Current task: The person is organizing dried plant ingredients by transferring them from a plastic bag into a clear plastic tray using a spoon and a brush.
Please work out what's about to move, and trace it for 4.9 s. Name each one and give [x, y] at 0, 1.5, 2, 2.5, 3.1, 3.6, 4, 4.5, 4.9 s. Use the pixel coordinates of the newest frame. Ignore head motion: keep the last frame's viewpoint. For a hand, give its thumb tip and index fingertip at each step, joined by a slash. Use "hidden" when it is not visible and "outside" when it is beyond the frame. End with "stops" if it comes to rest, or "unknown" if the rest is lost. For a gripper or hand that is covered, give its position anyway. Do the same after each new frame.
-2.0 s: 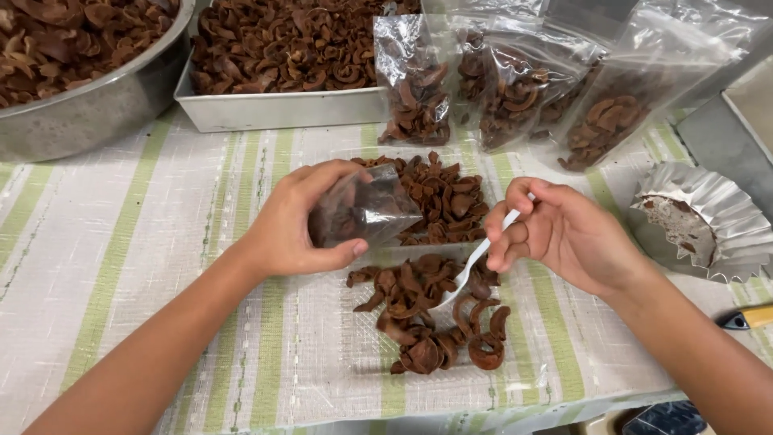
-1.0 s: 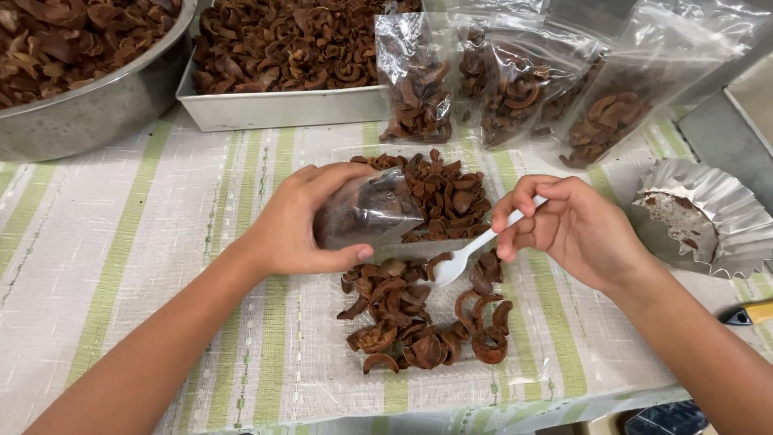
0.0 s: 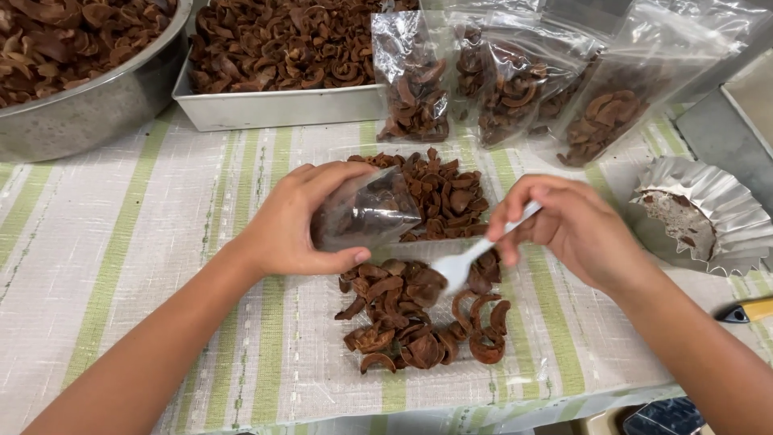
white plastic spoon: [482, 247] [471, 261] [471, 277] [468, 274] [470, 272] [470, 271] [485, 239] [452, 206] [517, 239]
right hand: [531, 188]/[516, 226] [523, 185]/[493, 224] [508, 206]/[489, 226] [506, 204]/[490, 225] [506, 203]/[492, 228] [510, 203]/[489, 220] [536, 164]/[527, 207] [531, 181]/[516, 198] [616, 176]/[601, 226]

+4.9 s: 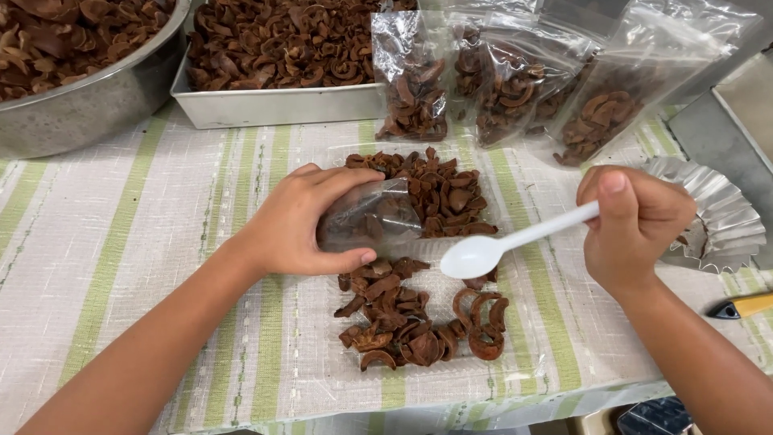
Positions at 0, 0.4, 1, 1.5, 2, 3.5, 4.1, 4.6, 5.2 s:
white plastic spoon: [517, 238] [538, 266] [531, 252] [509, 250] [471, 245] [447, 208] [534, 232] [535, 268] [512, 236]
right hand: [615, 176]/[599, 225] [607, 182]/[619, 236] [603, 163]/[609, 219] [586, 187]/[582, 223] [521, 188]/[545, 224] [520, 179]/[515, 197] [593, 143]/[567, 171] [651, 304]/[597, 294] [585, 169]/[559, 197]

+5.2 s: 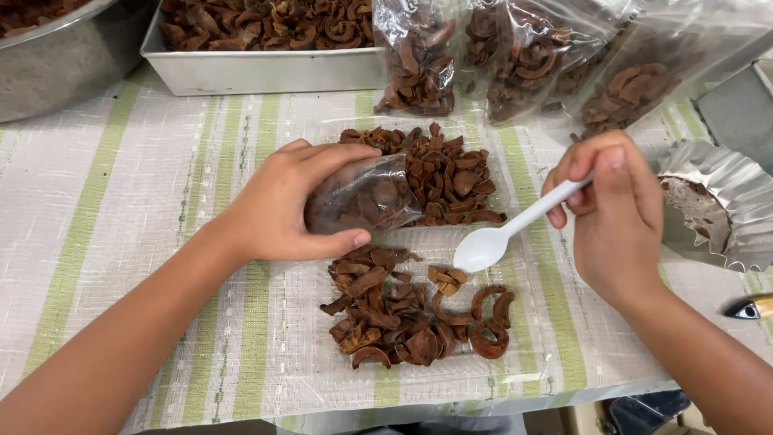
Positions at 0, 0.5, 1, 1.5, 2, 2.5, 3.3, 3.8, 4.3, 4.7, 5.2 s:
white plastic spoon: [518, 222] [476, 237] [468, 256] [497, 245] [483, 263] [506, 247] [456, 248] [501, 174] [517, 228] [475, 250] [458, 225]
right hand: [606, 150]/[574, 181] [535, 163]/[515, 193] [522, 174]/[505, 207] [555, 162]/[534, 198] [521, 172]/[510, 209] [550, 155]/[535, 195] [515, 183]/[495, 203] [605, 143]/[565, 156] [628, 189]/[586, 191] [527, 255]/[520, 232] [533, 172]/[510, 185]

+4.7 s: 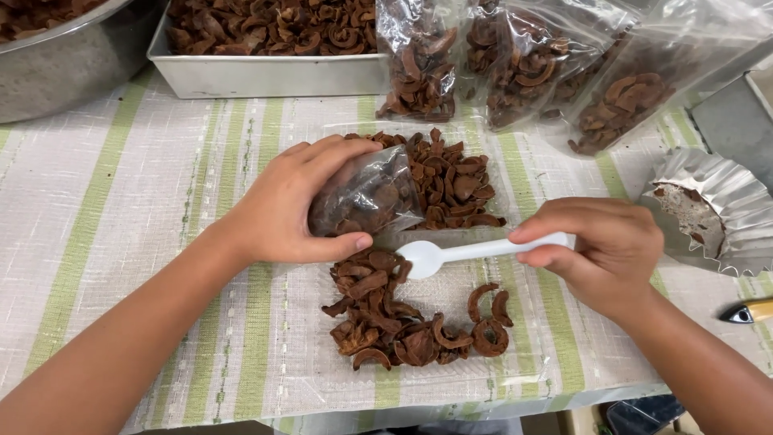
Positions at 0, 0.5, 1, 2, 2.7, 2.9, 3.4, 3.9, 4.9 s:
white plastic spoon: [477, 250] [460, 226] [494, 175] [532, 273] [552, 325] [523, 310] [557, 213] [548, 209] [478, 330]
left hand: [364, 241]/[380, 149] [365, 241]/[379, 150] [365, 242]/[381, 150] [374, 226]/[374, 137] [378, 225]/[375, 138] [376, 225]/[371, 137] [369, 238]/[375, 140] stops
right hand: [528, 255]/[521, 233] [533, 175]/[511, 187] [597, 149]/[563, 157] [564, 184]/[543, 230] [694, 294]/[638, 300] [611, 253]/[578, 279] [692, 155]/[633, 188] [692, 208]/[646, 200] [717, 411]/outside

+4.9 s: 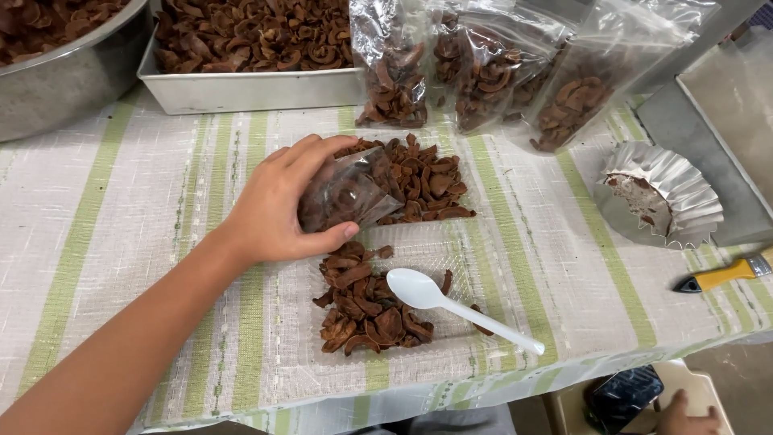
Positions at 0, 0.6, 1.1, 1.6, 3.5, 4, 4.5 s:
right hand: [692, 389]/[725, 413] [629, 379]/[669, 402] unknown

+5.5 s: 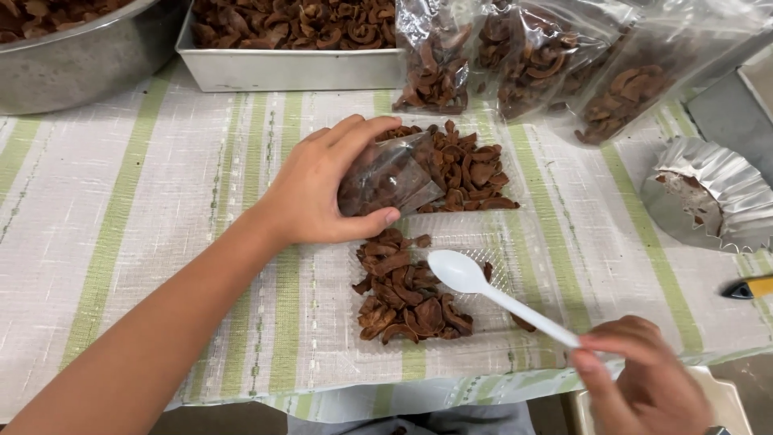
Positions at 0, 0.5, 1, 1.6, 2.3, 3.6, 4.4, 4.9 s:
white plastic spoon: [505, 301] [523, 327] [652, 335] [548, 284] [526, 289] [537, 264] [506, 276] [567, 203]
right hand: [569, 363]/[578, 342] [559, 387]/[582, 321] [723, 349]/[695, 317] [589, 256]/[572, 251] [573, 237]/[553, 259] [600, 217]/[576, 239] [563, 283]/[552, 270] [662, 217]/[637, 204]

